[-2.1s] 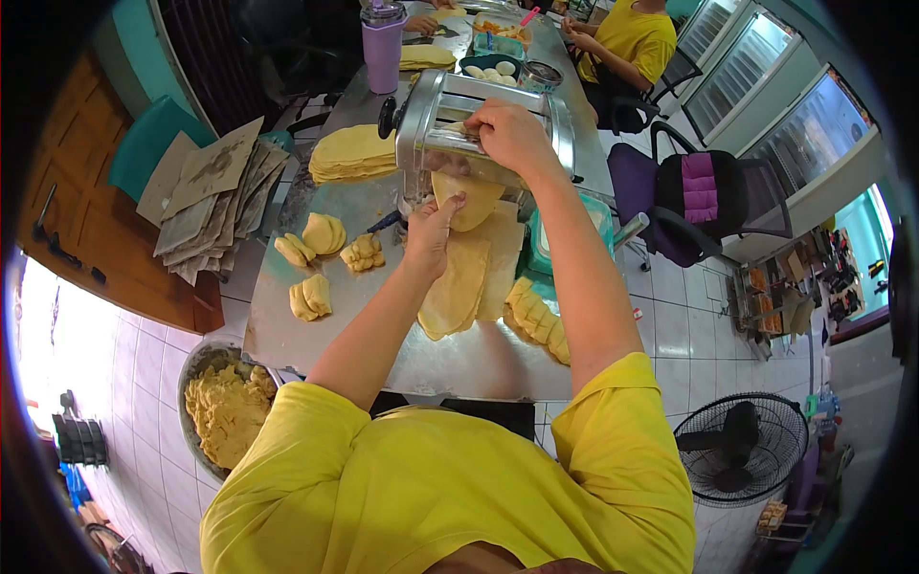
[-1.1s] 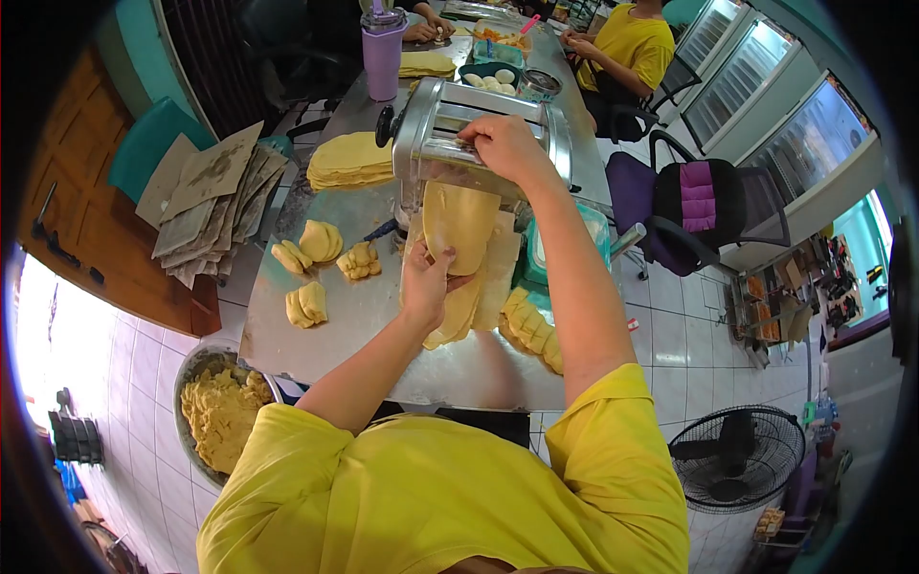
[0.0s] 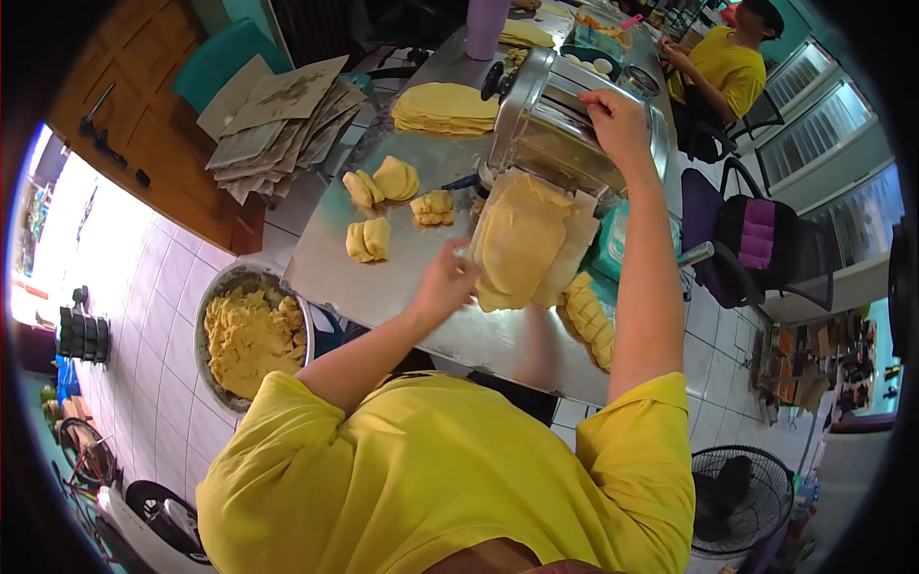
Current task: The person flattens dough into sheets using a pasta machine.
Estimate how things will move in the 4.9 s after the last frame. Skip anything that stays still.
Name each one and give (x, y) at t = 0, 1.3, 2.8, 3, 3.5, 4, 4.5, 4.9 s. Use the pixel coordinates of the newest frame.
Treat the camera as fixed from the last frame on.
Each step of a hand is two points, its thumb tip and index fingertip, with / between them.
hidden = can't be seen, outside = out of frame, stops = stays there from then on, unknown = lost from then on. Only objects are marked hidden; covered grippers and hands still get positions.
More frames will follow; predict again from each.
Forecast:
yellow dough piece: (359, 191) (491, 241) (598, 111) (595, 116) (590, 114) (592, 115) (569, 105) (571, 107)
left hand: (475, 266)/(466, 245) (504, 250)/(506, 234) (582, 118)/(589, 102) (576, 117)/(589, 110) (568, 110)/(587, 103) (573, 109)/(575, 106) (553, 179)/(545, 163) (553, 156)/(539, 139)
right hand: (590, 102)/(581, 92) (515, 252)/(518, 237) (601, 126)/(600, 113) (601, 127)/(597, 118) (600, 128)/(591, 117) (599, 126)/(597, 119) (581, 114)/(587, 118) (582, 110)/(585, 110)

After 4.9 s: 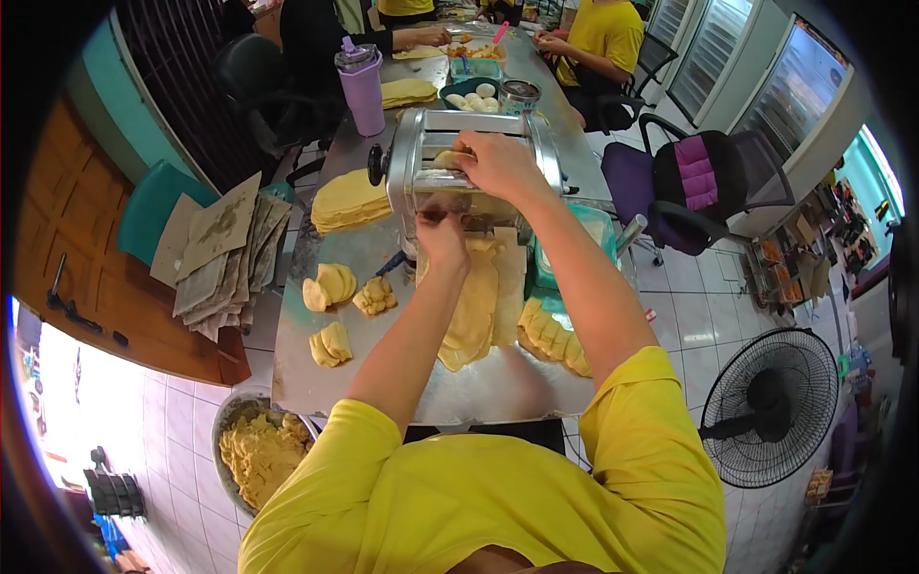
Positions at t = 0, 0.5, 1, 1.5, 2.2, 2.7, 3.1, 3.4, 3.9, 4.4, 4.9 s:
yellow dough piece: (448, 159) (464, 224) (464, 234) (466, 244) (465, 258) (463, 267) (460, 294) (455, 297) (464, 297) stops
yellow dough piece: (313, 296) (313, 296) (313, 296) (313, 296) (313, 296) (313, 296) (313, 296) (313, 296) (319, 308) (508, 277) (544, 248)
left hand: (456, 208)/(438, 198) (455, 218)/(453, 212) (461, 229)/(458, 218) (459, 248)/(462, 231) (441, 271)/(453, 266) (435, 300)/(430, 277) (438, 331)/(437, 303) (390, 306)/(381, 280) (318, 311)/(314, 303) (451, 315)/(447, 286) (444, 313)/(440, 291)
right hand: (459, 157)/(464, 155) (464, 161)/(459, 156) (463, 164)/(464, 164) (458, 158)/(468, 163) (475, 269)/(479, 255) (471, 301)/(478, 283) (469, 328)/(488, 292) (463, 334)/(467, 317) (438, 320)/(438, 299) (513, 281)/(514, 271) (553, 253)/(548, 250)

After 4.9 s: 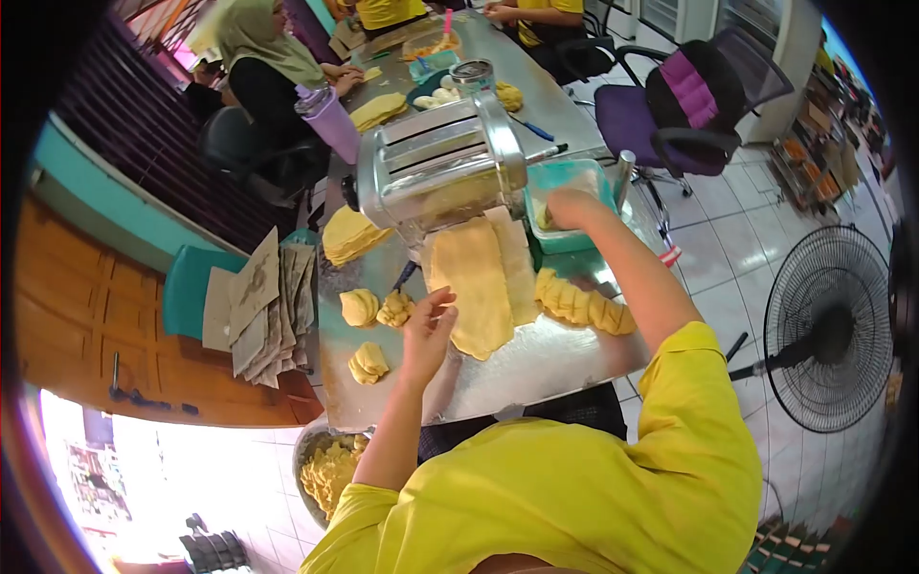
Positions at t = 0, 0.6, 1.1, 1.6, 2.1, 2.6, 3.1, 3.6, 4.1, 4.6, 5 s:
yellow dough piece: (544, 215) (425, 145) (429, 154) (428, 153) (426, 155) (426, 157) (412, 169) (449, 221) (448, 234) (454, 244) (460, 252)
left hand: (451, 308)/(444, 288) (401, 155)/(383, 125) (410, 167)/(418, 151) (417, 161)/(421, 132) (412, 163)/(421, 149) (411, 166)/(415, 157) (435, 213)/(426, 214) (437, 213)/(433, 209) (437, 241)/(441, 232) (430, 264)/(444, 252) (447, 288)/(452, 285)
right hand: (555, 218)/(550, 215) (433, 136)/(430, 124) (449, 158)/(443, 153) (440, 159)/(437, 154) (432, 162)/(436, 153) (430, 157)/(437, 150) (420, 162)/(427, 159) (416, 159)/(423, 157) (443, 185)/(437, 170) (468, 244)/(469, 235) (480, 284)/(485, 264)

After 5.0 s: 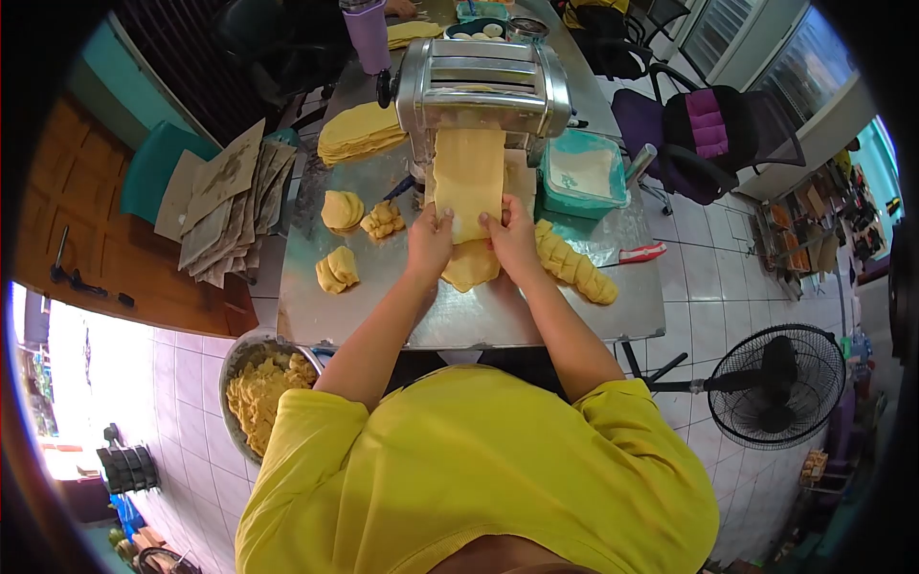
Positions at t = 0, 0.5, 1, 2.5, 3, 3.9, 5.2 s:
yellow dough piece: (468, 181) (470, 187) (463, 215) (471, 227) stops
yellow dough piece: (339, 210) (339, 210) (352, 204) (584, 159) (478, 74) (484, 79) (459, 84)
left hand: (451, 209)/(453, 209) (444, 239)/(427, 209) (345, 208)/(342, 178) (462, 185)/(455, 163) (466, 83)/(472, 64) (469, 80)/(473, 71) (476, 135)/(466, 130)
right hand: (483, 216)/(492, 199) (479, 241)/(497, 205) (479, 263)/(480, 240) (588, 157)/(588, 156) (475, 79)/(472, 70) (497, 87)/(495, 83) (461, 82)/(469, 81)

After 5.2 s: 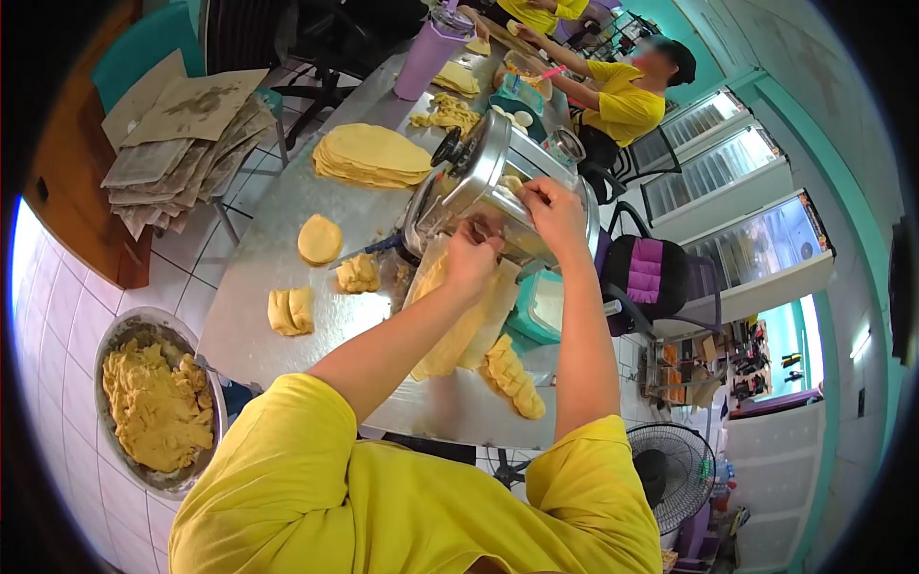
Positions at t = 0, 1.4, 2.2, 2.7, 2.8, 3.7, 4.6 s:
yellow dough piece: (513, 185) (490, 272) (474, 281) (455, 313) (452, 312) (478, 324) (478, 324)
yellow dough piece: (319, 240) (319, 240) (319, 240) (319, 240) (319, 240) (410, 270) (546, 276)
left hand: (499, 241)/(492, 230) (487, 274)/(495, 264) (443, 316)/(438, 288) (417, 337)/(417, 290) (373, 280)/(377, 243) (430, 276)/(433, 258) (454, 312)/(447, 286)
right hand: (523, 190)/(526, 191) (532, 277)/(540, 268) (463, 323)/(477, 309) (444, 361)/(455, 341) (445, 367)/(453, 350) (451, 298)/(447, 280) (551, 285)/(550, 282)

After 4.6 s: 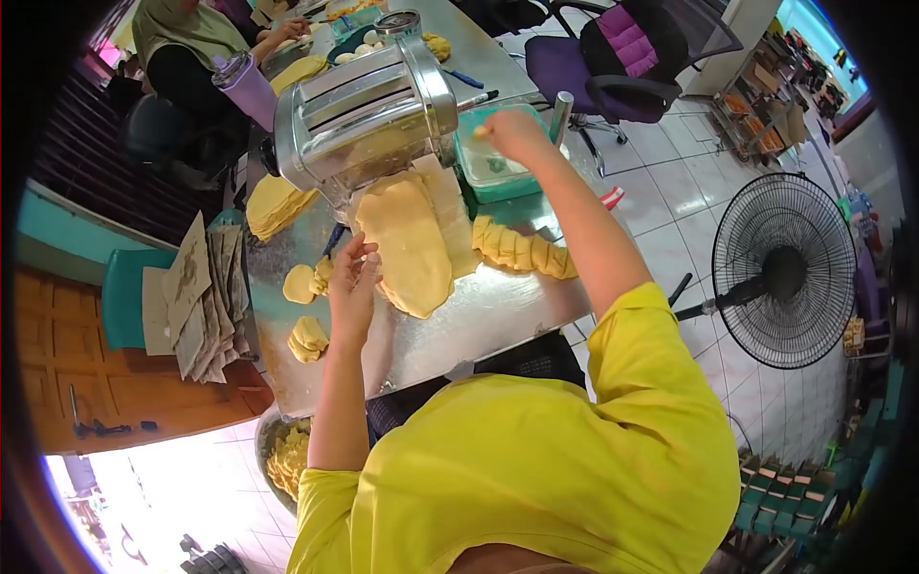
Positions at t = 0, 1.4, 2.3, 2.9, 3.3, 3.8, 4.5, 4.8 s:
yellow dough piece: (482, 132) (353, 100) (354, 102) (338, 117) (340, 117) (380, 177) (385, 195) (385, 197)
left hand: (373, 254)/(363, 236) (325, 116)/(331, 86) (337, 114)/(330, 113) (367, 159)/(354, 156) (365, 159)/(356, 159) (364, 169)/(360, 163) (370, 213)/(378, 201) (371, 221)/(385, 218)
right hand: (486, 138)/(487, 135) (356, 103)/(350, 96) (359, 106)/(366, 101) (347, 107)/(357, 102) (355, 107)/(354, 104) (361, 103)/(342, 112) (400, 189)/(401, 181) (404, 218)/(409, 202)

